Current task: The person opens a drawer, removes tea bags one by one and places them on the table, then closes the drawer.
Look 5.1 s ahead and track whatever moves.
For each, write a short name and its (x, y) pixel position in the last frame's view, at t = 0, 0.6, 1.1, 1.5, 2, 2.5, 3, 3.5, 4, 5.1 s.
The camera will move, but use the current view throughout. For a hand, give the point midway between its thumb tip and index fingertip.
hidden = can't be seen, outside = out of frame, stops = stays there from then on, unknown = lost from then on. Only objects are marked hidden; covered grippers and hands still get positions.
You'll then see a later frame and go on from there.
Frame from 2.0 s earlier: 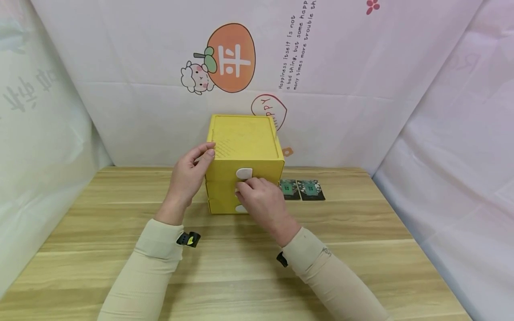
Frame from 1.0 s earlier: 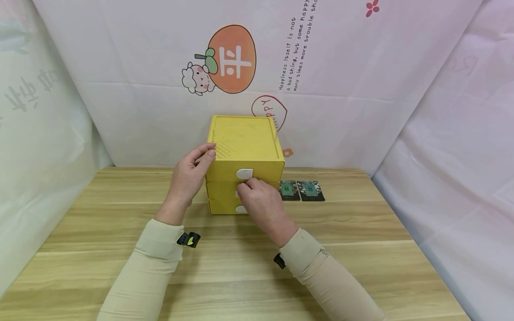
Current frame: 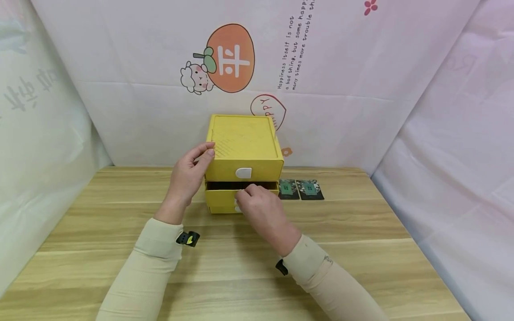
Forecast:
yellow plastic drawer: (232, 195) (237, 198) (239, 200) (240, 202) (241, 205) (241, 208) (242, 210) (241, 212) (242, 215) (242, 218)
right hand: (244, 197) (244, 204) (244, 209) (246, 213) (248, 220) (248, 223) (248, 228) (251, 235) (249, 240) (246, 247)

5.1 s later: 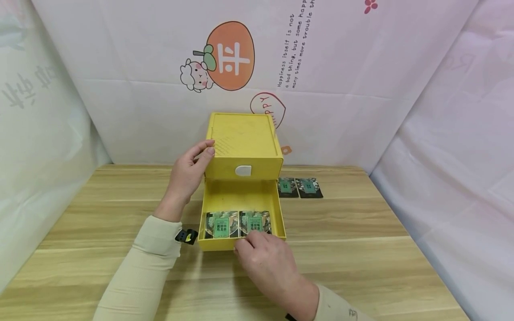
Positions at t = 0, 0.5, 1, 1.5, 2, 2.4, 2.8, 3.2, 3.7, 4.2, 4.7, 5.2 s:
right hand: (245, 245) (241, 246) (247, 229) (251, 209) (251, 217) (254, 221) (258, 227) (258, 228) (260, 227) (262, 228) (263, 225) (260, 223)

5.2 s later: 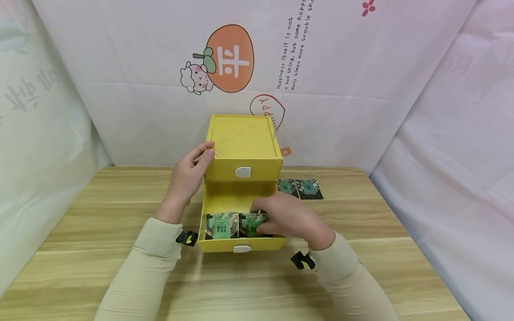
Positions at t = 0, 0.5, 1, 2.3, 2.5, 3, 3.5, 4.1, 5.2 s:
green and black tea bag: (254, 225) (255, 215) (261, 202) (308, 179) (306, 181) (299, 188) (293, 195) (292, 203) (290, 211)
right hand: (260, 224) (259, 214) (269, 202) (318, 172) (317, 173) (307, 184) (303, 191) (299, 197) (301, 209)

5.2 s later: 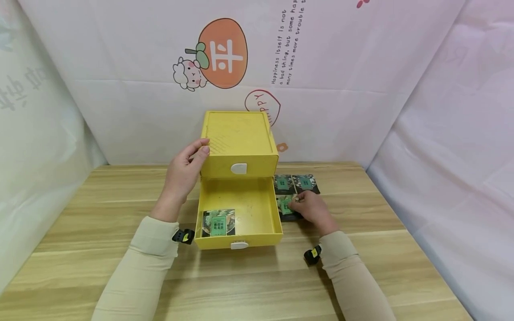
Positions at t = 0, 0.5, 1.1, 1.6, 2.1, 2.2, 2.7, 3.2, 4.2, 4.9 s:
right hand: (298, 205) (299, 207) (299, 207) (300, 208) (300, 208) (300, 208) (301, 197) (295, 183) (256, 195) (241, 201)

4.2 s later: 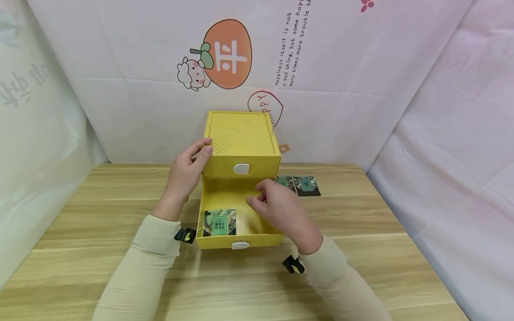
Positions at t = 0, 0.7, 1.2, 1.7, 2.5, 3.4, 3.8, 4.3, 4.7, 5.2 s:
right hand: (258, 195) (243, 201) (239, 205) (236, 212) (235, 213) (230, 209) (226, 212) (227, 222) (233, 222) (239, 213)

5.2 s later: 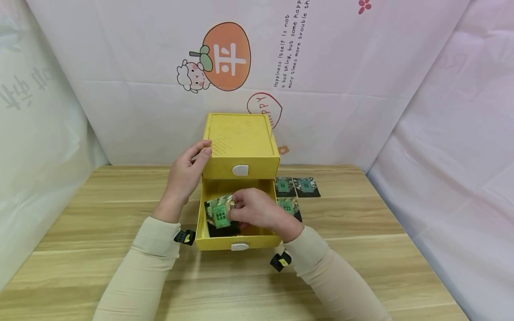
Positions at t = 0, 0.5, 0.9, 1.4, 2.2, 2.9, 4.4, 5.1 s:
green and black tea bag: (222, 215) (227, 206) (234, 200) (250, 190) (291, 171) (312, 176) (314, 201) (314, 207)
right hand: (238, 214) (244, 205) (248, 198) (260, 185) (303, 170) (323, 174) (325, 200) (326, 208)

